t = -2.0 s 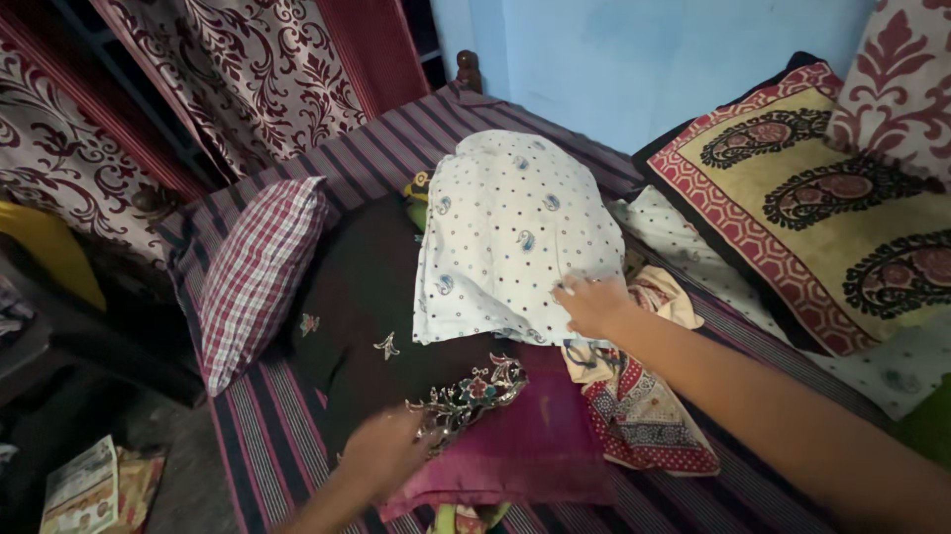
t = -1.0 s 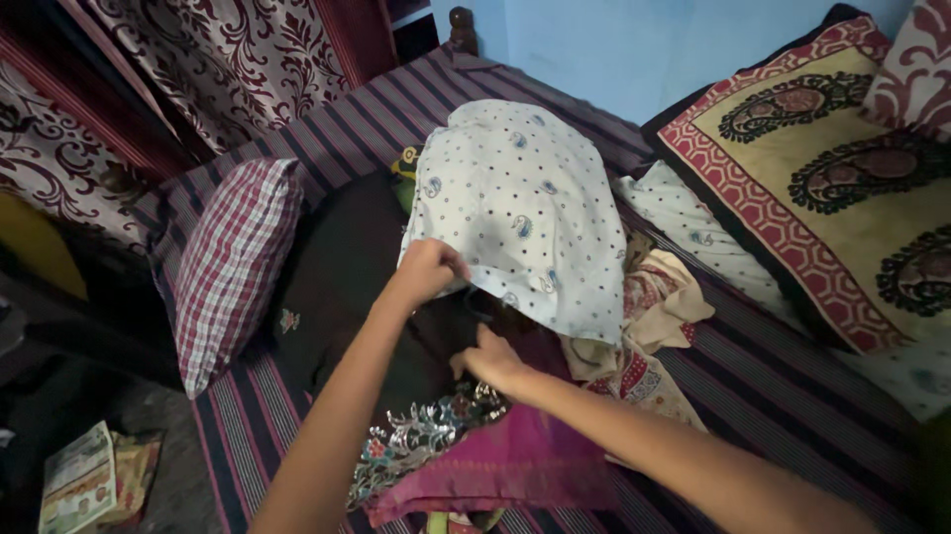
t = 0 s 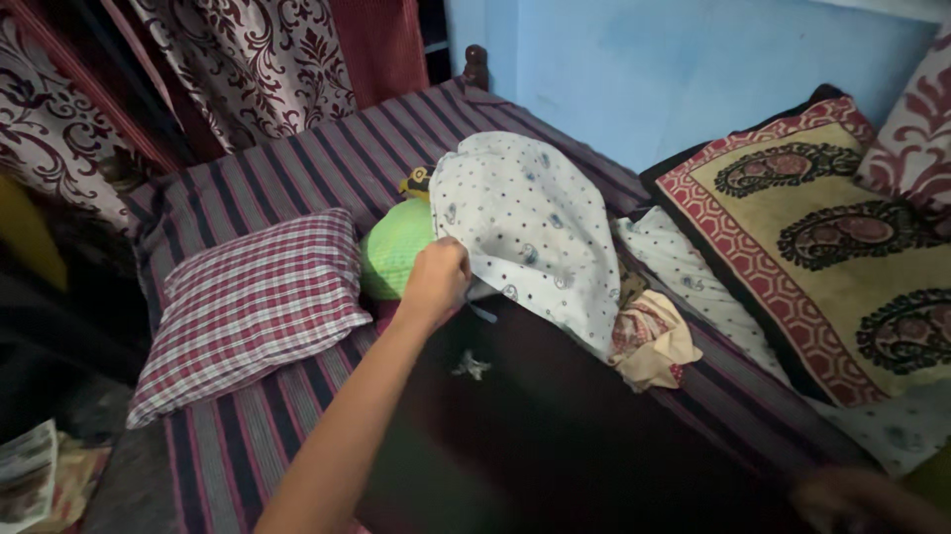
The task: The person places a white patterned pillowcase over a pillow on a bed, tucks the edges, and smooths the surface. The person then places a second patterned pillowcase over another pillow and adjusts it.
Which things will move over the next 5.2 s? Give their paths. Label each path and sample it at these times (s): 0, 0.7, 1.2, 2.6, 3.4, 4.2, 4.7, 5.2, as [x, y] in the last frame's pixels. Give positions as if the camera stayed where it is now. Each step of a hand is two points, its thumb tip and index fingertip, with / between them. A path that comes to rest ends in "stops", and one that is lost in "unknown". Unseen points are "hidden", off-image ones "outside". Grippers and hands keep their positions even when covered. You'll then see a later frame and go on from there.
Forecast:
white dotted paisley pillowcase: [523, 234] [534, 219] [530, 215] [511, 218] [530, 211] [510, 214] [516, 205] [516, 208]
black embroidered pillow: [550, 430] [537, 410] [527, 411] [547, 405] [583, 349] [585, 361] [586, 349] [597, 347]
left hand: [458, 270]/[461, 274] [484, 250]/[495, 217] [471, 226]/[492, 173] [395, 305]/[428, 271] [425, 287]/[443, 300] [416, 277]/[444, 295] [415, 307]/[415, 302] [416, 293]/[416, 293]
right hand: [780, 479]/[772, 468] [512, 325]/[544, 300] [516, 345]/[562, 325] [583, 278]/[600, 305] [707, 249]/[704, 266] [467, 352]/[495, 294] [495, 418]/[457, 349] [497, 403]/[460, 351]

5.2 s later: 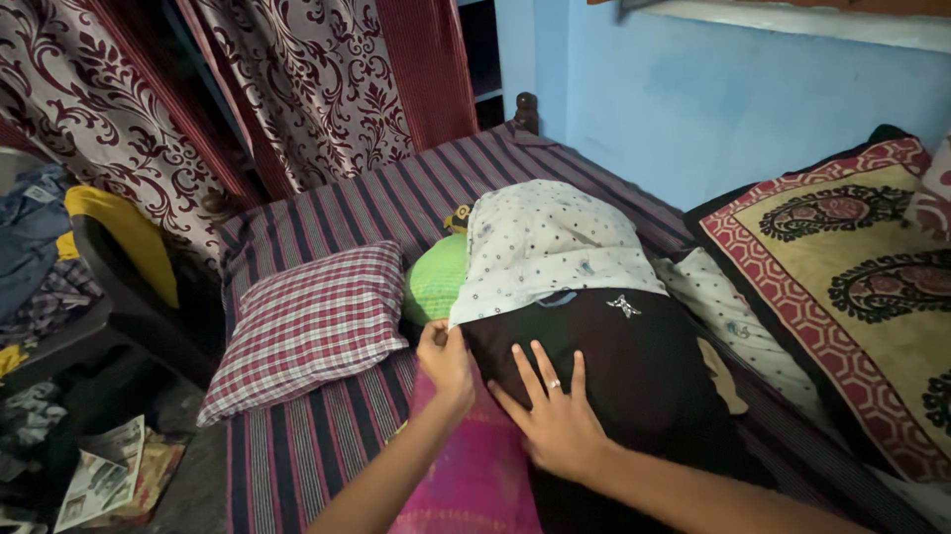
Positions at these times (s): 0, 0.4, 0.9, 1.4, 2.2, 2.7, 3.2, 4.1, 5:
white dotted paisley pillowcase: [553, 249] [564, 249] [575, 267] [587, 260] [598, 285] [591, 286] [591, 292] [490, 246] [546, 277]
black embroidered pillow: [624, 386] [644, 386] [657, 399] [670, 394] [653, 421] [658, 444] [656, 437] [644, 329] [682, 394]
left hand: [456, 325]/[456, 325] [523, 337]/[519, 322] [546, 375]/[541, 373] [583, 366]/[580, 358] [574, 392]/[578, 386] [557, 411]/[551, 397] [581, 402]/[581, 384] [576, 205]/[548, 185] [707, 328]/[710, 310]
right hand: [525, 434]/[492, 380] [557, 372]/[544, 337] [565, 394]/[561, 363] [590, 378]/[585, 354] [694, 343]/[701, 331] [753, 386]/[768, 401] [725, 373]/[770, 359] [587, 263]/[621, 241] [662, 333]/[673, 308]

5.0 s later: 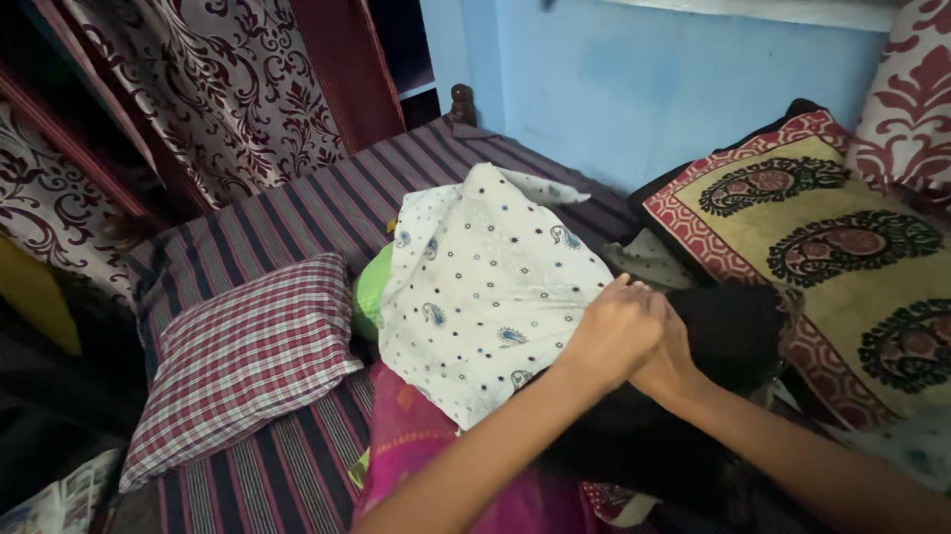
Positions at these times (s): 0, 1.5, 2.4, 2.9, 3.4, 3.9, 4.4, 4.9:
white dotted paisley pillowcase: [483, 289] [485, 275] [513, 241] [515, 268] [511, 263] [511, 258] [513, 250] [486, 235]
black embroidered pillow: [632, 400] [647, 357] [640, 330] [626, 351] [607, 373] [619, 371] [617, 369] [606, 335]
left hand: [650, 325]/[651, 307] [450, 408]/[441, 405] [541, 347]/[530, 349] [498, 407]/[488, 395] [496, 387]/[483, 389] [511, 399]/[513, 386] [476, 377]/[478, 364] [528, 308]/[504, 292]
right hand: [608, 332]/[615, 306] [519, 440]/[484, 418] [483, 292]/[476, 268] [545, 403]/[524, 379] [661, 335]/[670, 300] [660, 294]/[672, 288] [656, 295]/[675, 305] [624, 240]/[639, 232]

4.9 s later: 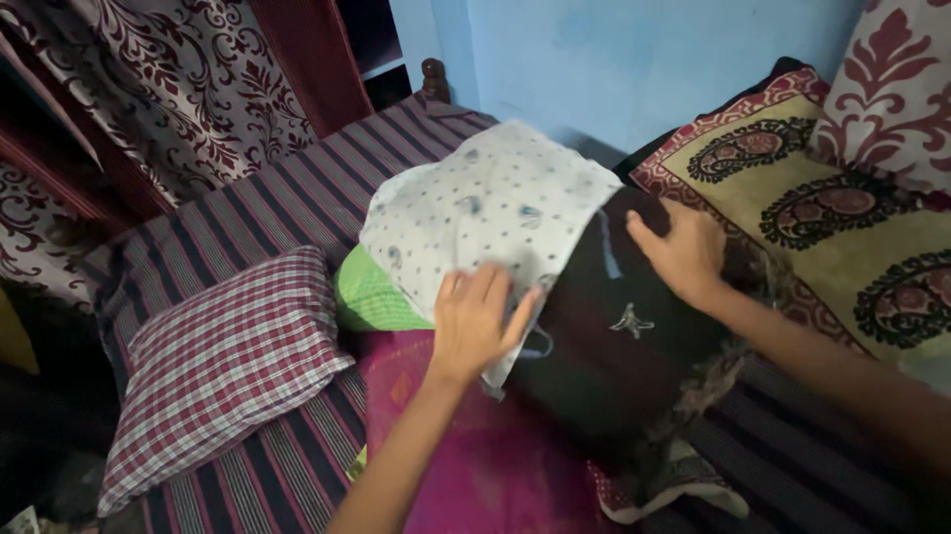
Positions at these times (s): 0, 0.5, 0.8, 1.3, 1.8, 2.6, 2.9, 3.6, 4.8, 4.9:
white dotted paisley pillowcase: [483, 220] [419, 237] [417, 236] [431, 258] [424, 254] [429, 254] [455, 254] [493, 258] [503, 203] [498, 211]
black embroidered pillow: [617, 319] [578, 349] [588, 347] [604, 366] [610, 365] [618, 365] [637, 369] [629, 377] [569, 344] [564, 351]
left hand: [533, 296]/[507, 280] [537, 226]/[516, 189] [539, 230]/[526, 228] [539, 206]/[537, 201] [558, 213]/[542, 210] [603, 184]/[584, 196] [672, 217]/[659, 221] [520, 335]/[503, 323] [474, 210]/[435, 204] [469, 230]/[433, 221]
right hand: [630, 217]/[644, 206] [526, 305]/[549, 274] [533, 310]/[568, 240] [558, 300]/[585, 270] [577, 297]/[617, 244] [586, 265]/[590, 249] [569, 232]/[583, 202] [641, 340]/[666, 326] [589, 280]/[607, 267] [584, 279]/[605, 262]

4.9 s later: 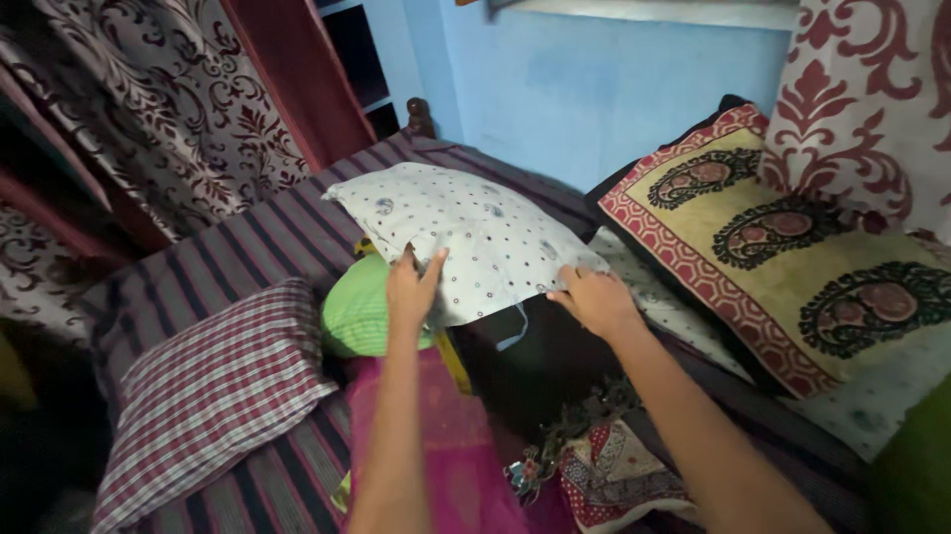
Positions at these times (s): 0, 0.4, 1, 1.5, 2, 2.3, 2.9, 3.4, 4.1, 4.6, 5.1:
white dotted paisley pillowcase: [468, 237] [462, 247] [467, 243] [471, 245] [461, 237] [461, 233] [462, 257] [470, 261] [457, 267] [441, 248] [379, 258]
black embroidered pillow: [535, 363] [532, 361] [540, 370] [540, 370] [564, 344] [569, 335] [573, 375] [569, 379] [598, 358] [574, 340] [533, 344]
left hand: [442, 256]/[411, 248] [449, 366]/[451, 360] [444, 327]/[437, 313] [433, 319]/[429, 310] [430, 285]/[433, 283] [461, 264]/[458, 272] [503, 373]/[484, 370] [532, 277]/[505, 277] [578, 276]/[583, 278] [543, 244]/[548, 236] [450, 212]/[454, 183]
right hand: [548, 296]/[567, 279] [527, 291]/[509, 284] [567, 300]/[567, 296] [556, 304]/[595, 313] [470, 363]/[527, 298] [525, 303]/[534, 272] [547, 323]/[546, 297] [642, 339]/[656, 316] [604, 308]/[622, 301] [597, 260]/[623, 259] [483, 281]/[496, 264]

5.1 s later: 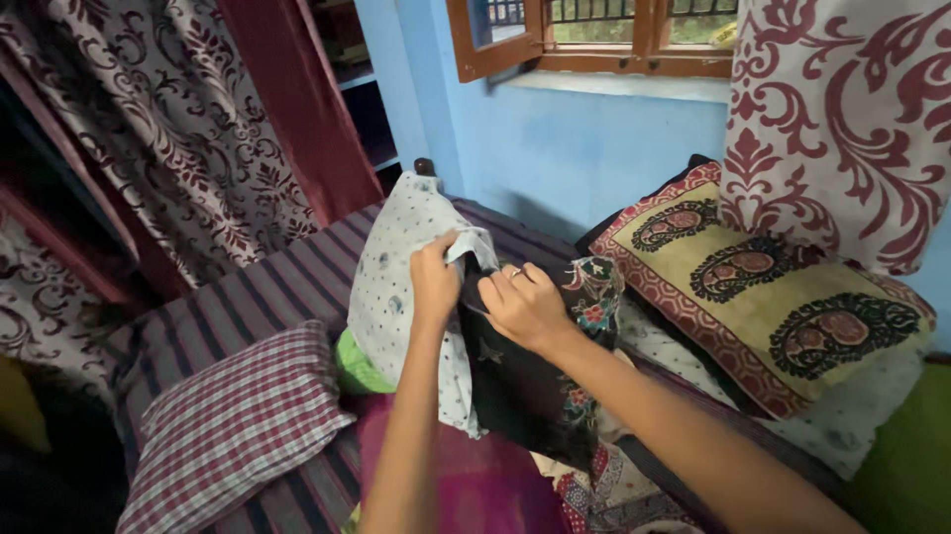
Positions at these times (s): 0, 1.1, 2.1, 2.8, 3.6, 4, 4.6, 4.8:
white dotted paisley pillowcase: [398, 289] [470, 299] [478, 306] [452, 267] [459, 308] [452, 295] [439, 303] [465, 386]
black embroidered pillow: [528, 363] [570, 403] [559, 417] [478, 372] [485, 430] [478, 406] [387, 154] [381, 127]
left hand: [457, 252]/[460, 228] [516, 391]/[503, 396] [496, 383]/[489, 371] [369, 304]/[364, 309] [382, 407]/[373, 411] [372, 395]/[387, 404] [136, 174]/[158, 219] [123, 172]/[130, 210]
right hand: [485, 309]/[495, 294] [582, 339]/[588, 313] [606, 349]/[617, 307] [546, 305]/[563, 318] [574, 381]/[573, 374] [574, 356]/[564, 360] [603, 46]/[594, 35] [614, 60]/[605, 49]

